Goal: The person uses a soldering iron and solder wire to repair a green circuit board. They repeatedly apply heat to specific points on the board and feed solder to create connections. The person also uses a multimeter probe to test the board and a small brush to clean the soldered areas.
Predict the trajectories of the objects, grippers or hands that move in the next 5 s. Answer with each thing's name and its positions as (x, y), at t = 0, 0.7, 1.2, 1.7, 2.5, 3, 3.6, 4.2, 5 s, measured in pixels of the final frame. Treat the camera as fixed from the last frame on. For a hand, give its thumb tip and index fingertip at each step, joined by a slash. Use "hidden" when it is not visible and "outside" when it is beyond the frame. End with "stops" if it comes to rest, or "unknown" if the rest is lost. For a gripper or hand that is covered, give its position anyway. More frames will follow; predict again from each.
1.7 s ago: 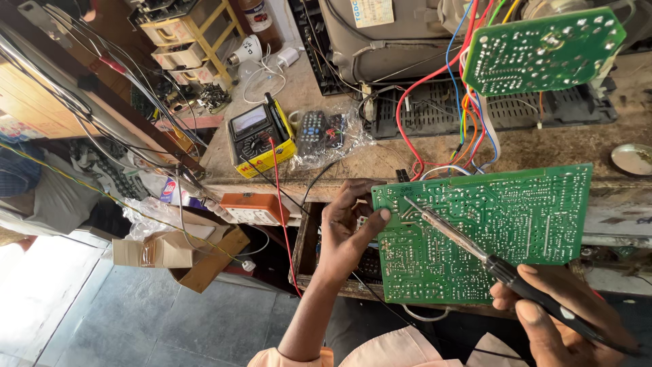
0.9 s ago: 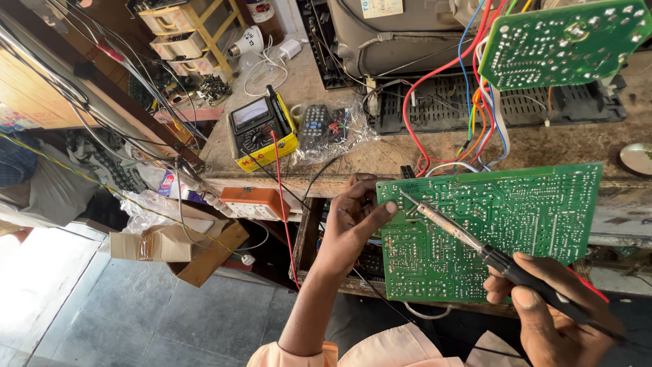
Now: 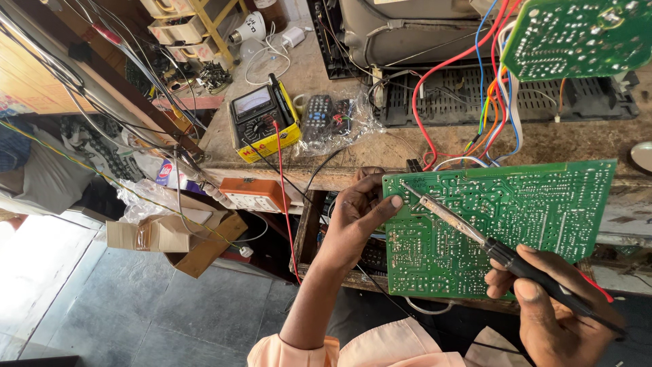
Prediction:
black-handled soldering iron: (506, 257) (520, 260) (558, 269) (566, 272) (572, 280) stops
left hand: (398, 202)/(401, 185) (398, 202)/(399, 182) (399, 203)/(401, 184) (395, 202)/(399, 182) (395, 202)/(395, 174) stops
right hand: (524, 285)/(532, 252) (539, 288)/(547, 253) (595, 299)/(589, 258) (599, 307)/(599, 276) (610, 318)/(607, 289) (609, 319)/(607, 288) (609, 323)/(609, 292) (603, 320)/(601, 287) (610, 323)/(607, 292)

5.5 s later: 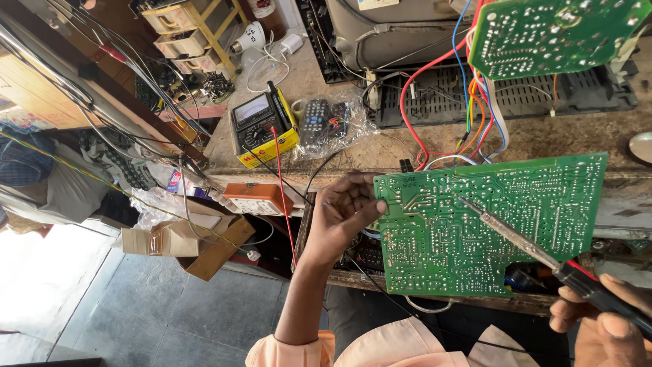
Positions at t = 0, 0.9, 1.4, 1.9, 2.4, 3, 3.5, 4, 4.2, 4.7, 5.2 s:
large green circuit board: (485, 226) (489, 225) (486, 224) (485, 223) (485, 225) (459, 224) (460, 208) (438, 210) (449, 211) (456, 209) (440, 209)
black-handled soldering iron: (573, 276) (582, 288) (580, 289) (580, 286) (585, 284) outside outside outside outside hidden hidden
left hand: (383, 206)/(381, 179) (387, 194)/(381, 185) (382, 190)/(378, 185) (383, 190)/(376, 187) (385, 201)/(376, 185) (379, 205)/(373, 178) (382, 191)/(380, 164) (377, 166)/(385, 142) (386, 152)/(400, 132) (405, 151)/(420, 126) (402, 153)/(420, 125)
right hand: (614, 312)/(606, 282) (625, 333)/(616, 308) (625, 337)/(618, 311) (622, 329)/(617, 304) (632, 327)/(625, 298) outside outside outside outside outside (564, 179)/(547, 150)

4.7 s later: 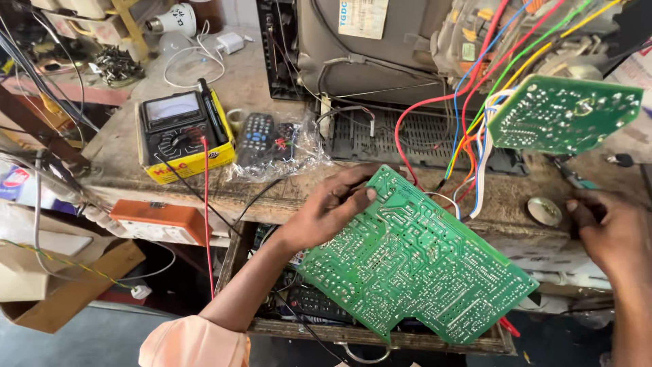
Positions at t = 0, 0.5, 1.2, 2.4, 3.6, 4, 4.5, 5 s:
large green circuit board: (413, 260) (398, 259) (386, 261) (383, 250) (389, 253) stops
right hand: (571, 205)/(575, 201) (507, 244)/(496, 216) (395, 184)/(384, 178) (406, 171)/(380, 175) (395, 172)/(378, 178) (396, 171)/(376, 174) (388, 190)/(384, 184) (385, 193)/(387, 182)

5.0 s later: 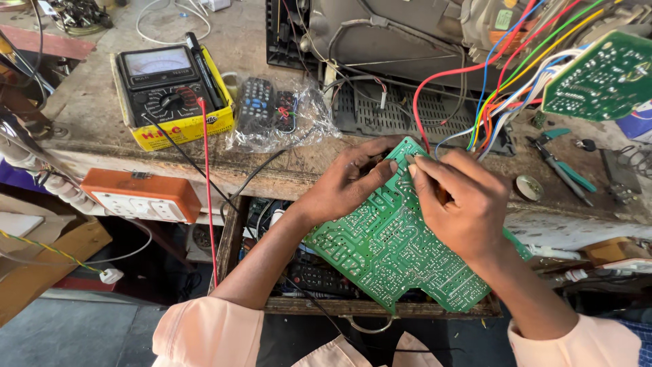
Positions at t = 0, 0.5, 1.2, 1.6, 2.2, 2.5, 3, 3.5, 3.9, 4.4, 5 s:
right hand: (413, 168)/(418, 156) (421, 163)/(420, 153) (424, 164)/(419, 155) (421, 158)/(420, 152) (413, 157)/(412, 152) (413, 159)/(410, 155) (414, 157)/(410, 152) (414, 154)/(415, 153) (415, 156)/(415, 154) stops

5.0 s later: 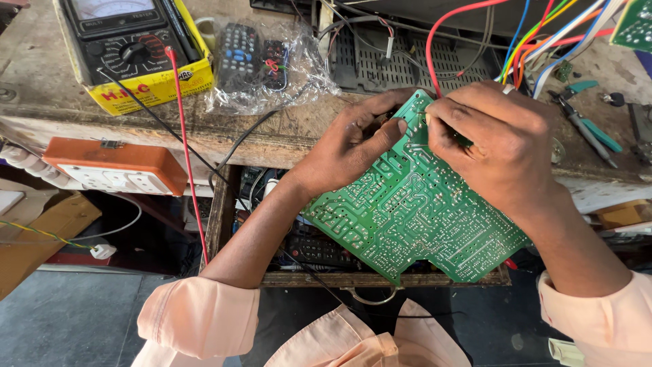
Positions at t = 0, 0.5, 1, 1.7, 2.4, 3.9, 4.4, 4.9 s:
large green circuit board: (419, 196) (418, 197) (418, 197) (417, 198) (419, 199) (420, 201) (425, 195) (459, 193)
right hand: (436, 111)/(434, 107) (434, 117)/(434, 115) (433, 113)/(436, 111) (433, 119)/(433, 116) (436, 117)/(437, 118) (440, 114)/(440, 112) (481, 171)/(488, 161) (577, 125)/(573, 102)

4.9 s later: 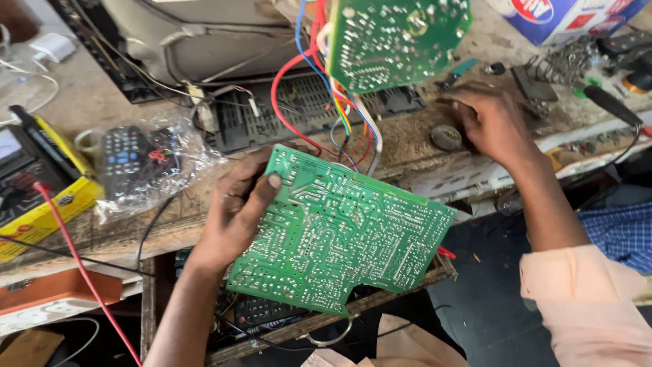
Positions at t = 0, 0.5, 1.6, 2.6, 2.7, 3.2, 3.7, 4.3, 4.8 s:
large green circuit board: (334, 230) (347, 223) (359, 238) (374, 230) (369, 233) (357, 218) (357, 218) (357, 218) (353, 231)
red cleaning brush: (446, 253) (450, 250) (366, 164) (470, 245) (466, 245) (445, 245) stops
grey metal tweezers: (486, 117) (486, 117) (486, 117) (486, 117) (486, 117) (486, 117) (486, 117) (487, 106) (466, 187)
left hand: (277, 181)/(284, 151) (281, 177)/(288, 151) (293, 193)/(293, 151) (285, 193)/(288, 153) (283, 203)/(282, 160) outside/(271, 348) (268, 357)/(275, 336) (262, 327)/(267, 316) (258, 289)/(260, 270)
right hand: (455, 106)/(441, 89) (451, 264)/(447, 239) (420, 138)/(419, 136) (450, 242)/(450, 237) (434, 249)/(435, 244) (474, 266)/(472, 266) (502, 111)/(499, 101) (493, 107)/(489, 88) (477, 182)/(464, 168)

